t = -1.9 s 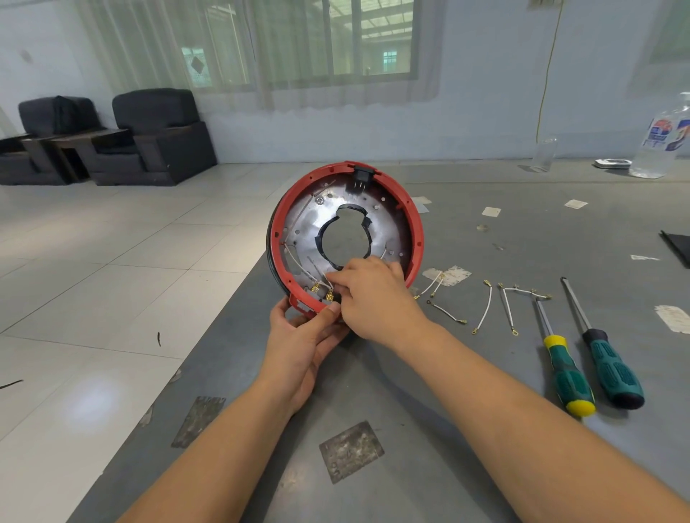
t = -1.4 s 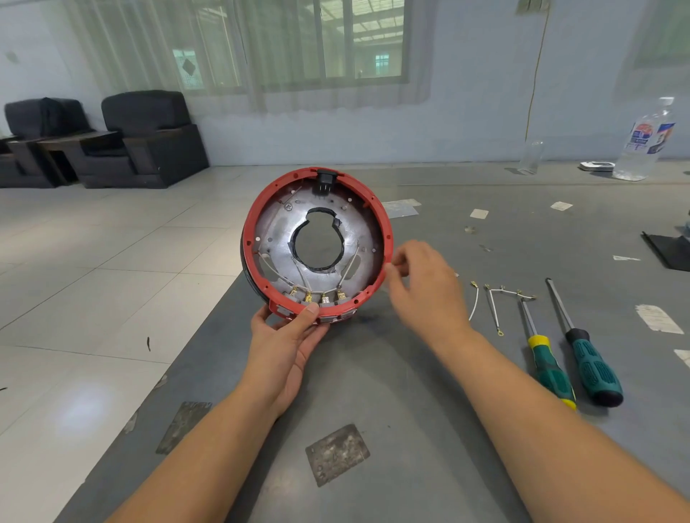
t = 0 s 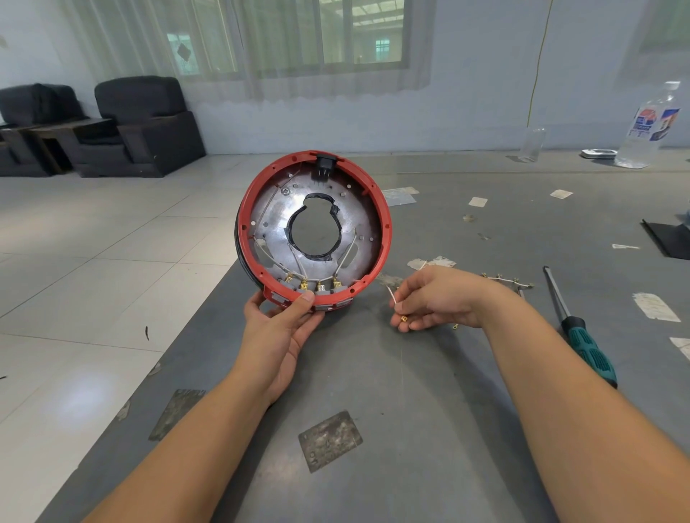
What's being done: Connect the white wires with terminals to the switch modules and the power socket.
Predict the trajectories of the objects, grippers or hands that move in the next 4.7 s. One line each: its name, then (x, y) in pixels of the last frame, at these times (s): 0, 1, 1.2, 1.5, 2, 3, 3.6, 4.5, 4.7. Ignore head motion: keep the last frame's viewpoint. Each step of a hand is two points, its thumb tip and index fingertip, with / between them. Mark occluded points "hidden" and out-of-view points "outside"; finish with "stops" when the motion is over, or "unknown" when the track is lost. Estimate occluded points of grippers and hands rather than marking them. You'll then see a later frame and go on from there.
round red-rimmed cooker housing: (314, 230) (315, 229) (322, 228) (332, 230) (339, 230) (339, 230) (338, 229) (336, 230) (318, 230)
short white wire with terminals: (395, 301) (362, 282) (343, 259) (336, 256) (332, 263) (328, 267) (334, 266) (323, 269) (310, 269)
left hand: (311, 294)/(277, 281) (313, 295)/(277, 281) (318, 299)/(280, 280) (325, 304)/(284, 279) (330, 309)/(288, 279) (333, 310)/(288, 277) (330, 310)/(288, 278) (321, 300)/(286, 275) (308, 294)/(296, 280)
right hand: (397, 310)/(394, 309) (372, 297)/(359, 287) (347, 278)/(344, 268) (340, 273)/(342, 266) (338, 280)/(339, 273) (336, 282)/(337, 275) (342, 281)/(340, 287) (356, 266)/(356, 269) (356, 296)/(357, 291)

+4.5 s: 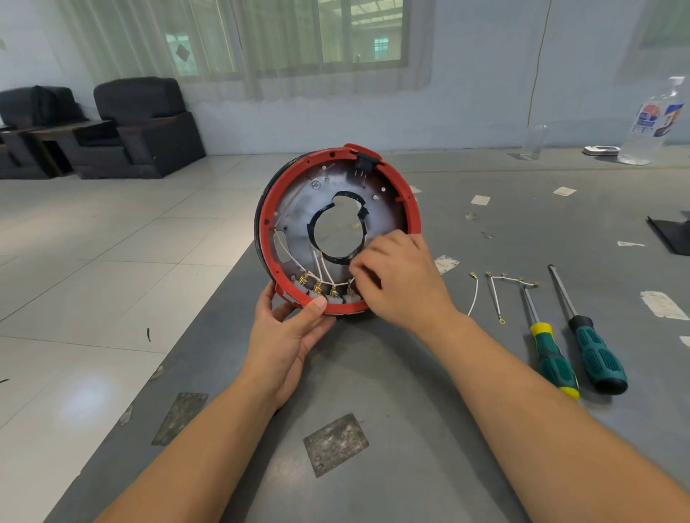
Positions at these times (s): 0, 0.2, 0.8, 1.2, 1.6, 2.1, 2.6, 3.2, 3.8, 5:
round red-rimmed cooker housing: (339, 230) (321, 230) (312, 233) (308, 232) (313, 232) (316, 231) (319, 230) (320, 231) (303, 230) (332, 231)
short white wire with terminals: (327, 270) (313, 270) (304, 273) (302, 271) (306, 272) (307, 272) (309, 271) (309, 272) (297, 272) (318, 271)
long white wire with terminals: (474, 298) (474, 298) (474, 298) hidden hidden hidden (425, 317) (418, 314) (408, 310) (330, 236)
left hand: (325, 301)/(288, 275) (311, 295)/(299, 281) (319, 298)/(291, 278) (316, 295)/(283, 275) (319, 297)/(282, 275) (321, 298)/(283, 273) (322, 299)/(282, 272) (323, 299)/(281, 271) (311, 295)/(272, 273) (330, 304)/(280, 268)
right hand: (360, 267)/(359, 269) (360, 296)/(361, 292) (353, 299)/(351, 292) (444, 274)/(425, 259) (438, 288)/(416, 279) (468, 280)/(461, 270) (451, 286)/(444, 280) (439, 288)/(438, 275) (386, 282)/(379, 272) (349, 278)/(354, 277)

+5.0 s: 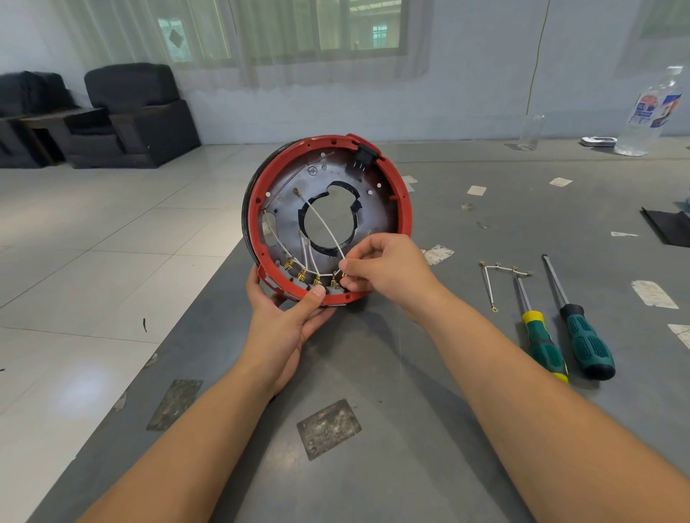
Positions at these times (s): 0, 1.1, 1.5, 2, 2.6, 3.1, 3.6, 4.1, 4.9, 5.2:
long white wire with terminals: (323, 223) (308, 238) (307, 243) (308, 241) (307, 244) (302, 243) (300, 242) (298, 243) (291, 242) (287, 240)
white wire harness with several terminals: (492, 273) (492, 273) (492, 273) (492, 273) (492, 273) (492, 273) (469, 265) (450, 258) (325, 268) (320, 263)
right hand: (343, 266)/(349, 266) (337, 271)/(339, 266) (337, 275)/(338, 269) (341, 278)/(342, 268) (342, 279)/(340, 269) (435, 251)/(435, 242) (451, 280)/(441, 265) (437, 263)/(433, 255) (335, 282)/(322, 226) (324, 271)/(329, 217)

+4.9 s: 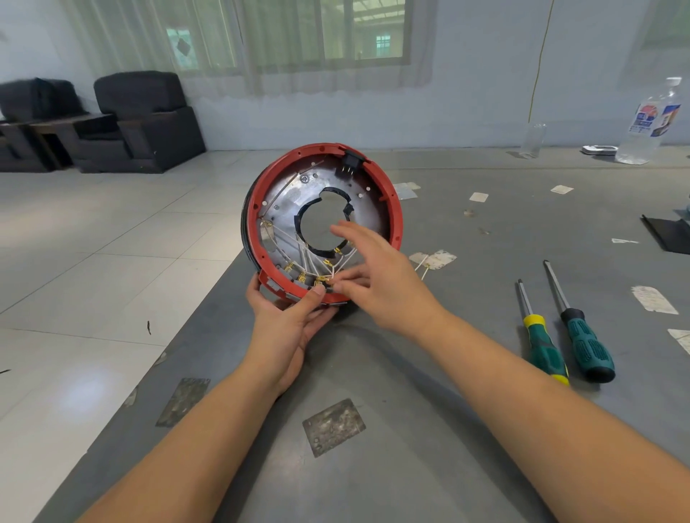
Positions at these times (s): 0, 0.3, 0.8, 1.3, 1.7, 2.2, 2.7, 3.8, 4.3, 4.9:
round red-rimmed cooker housing: (322, 223) (321, 223) (320, 223) (325, 222) (343, 212) (349, 218) stops
long white wire with terminals: (299, 245) (294, 243) (296, 241) (298, 239) (306, 214) (309, 219) (312, 217) (316, 217) stops
white wire harness with several terminals: (340, 264) (339, 265) (342, 256) (340, 255) (320, 242) (311, 248) (314, 253) (317, 255) (318, 258) (325, 254)
left hand: (324, 288)/(273, 263) (322, 287)/(274, 263) (322, 288)/(270, 261) (324, 285)/(274, 257) (333, 270)/(288, 240) (329, 273)/(294, 237) (326, 270)/(292, 238) (299, 250)/(298, 242) (303, 250)/(297, 241) (319, 262)/(293, 239)
right hand: (341, 285)/(328, 230) (330, 273)/(335, 222) (333, 262)/(354, 215) (333, 259)/(340, 241) (325, 228)/(315, 232) (320, 236)/(314, 239) (319, 237)/(315, 240) (320, 237)/(315, 239) (319, 239)/(314, 241) (336, 238)/(329, 235)

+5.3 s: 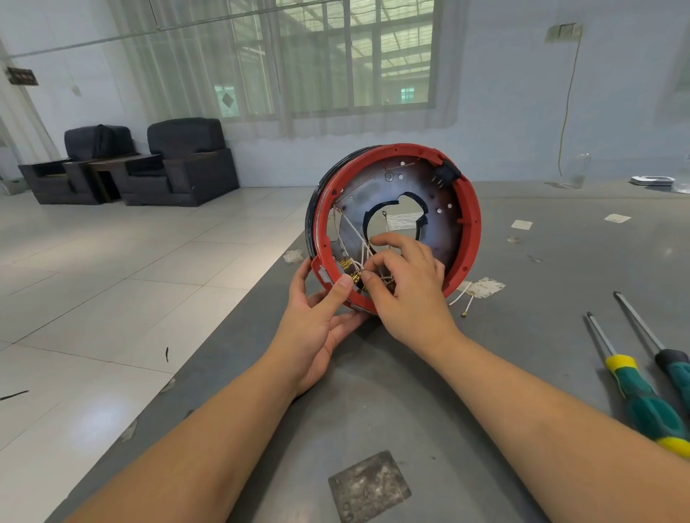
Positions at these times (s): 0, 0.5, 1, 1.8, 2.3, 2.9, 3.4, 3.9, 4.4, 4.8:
left hand: (353, 281)/(326, 256) (354, 282)/(325, 255) (354, 281)/(324, 256) (354, 282)/(321, 257) (352, 285)/(328, 257) (354, 286)/(325, 259) (361, 292)/(326, 257) (370, 303)/(318, 257) stops
right hand: (366, 274)/(365, 274) (369, 266)/(366, 270) (366, 263)/(364, 270) (364, 263)/(364, 272) (362, 259)/(363, 270) (362, 263)/(361, 270) (361, 265)/(361, 272) (381, 278)/(374, 277) (372, 277)/(372, 280) (373, 273)/(372, 279)

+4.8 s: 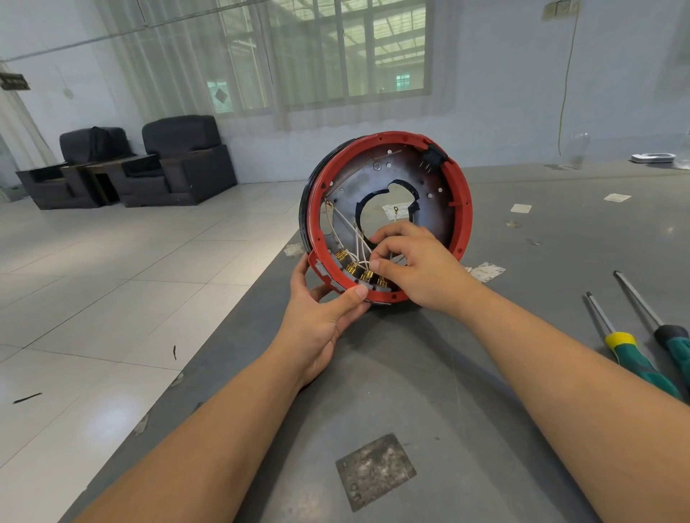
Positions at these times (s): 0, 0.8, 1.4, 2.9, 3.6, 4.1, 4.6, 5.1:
round red-rimmed cooker housing: (386, 217) (384, 219) (384, 220) (372, 217) stops
left hand: (369, 294)/(320, 250) (367, 294)/(320, 254) (364, 291)/(320, 255) (351, 285)/(315, 250) stops

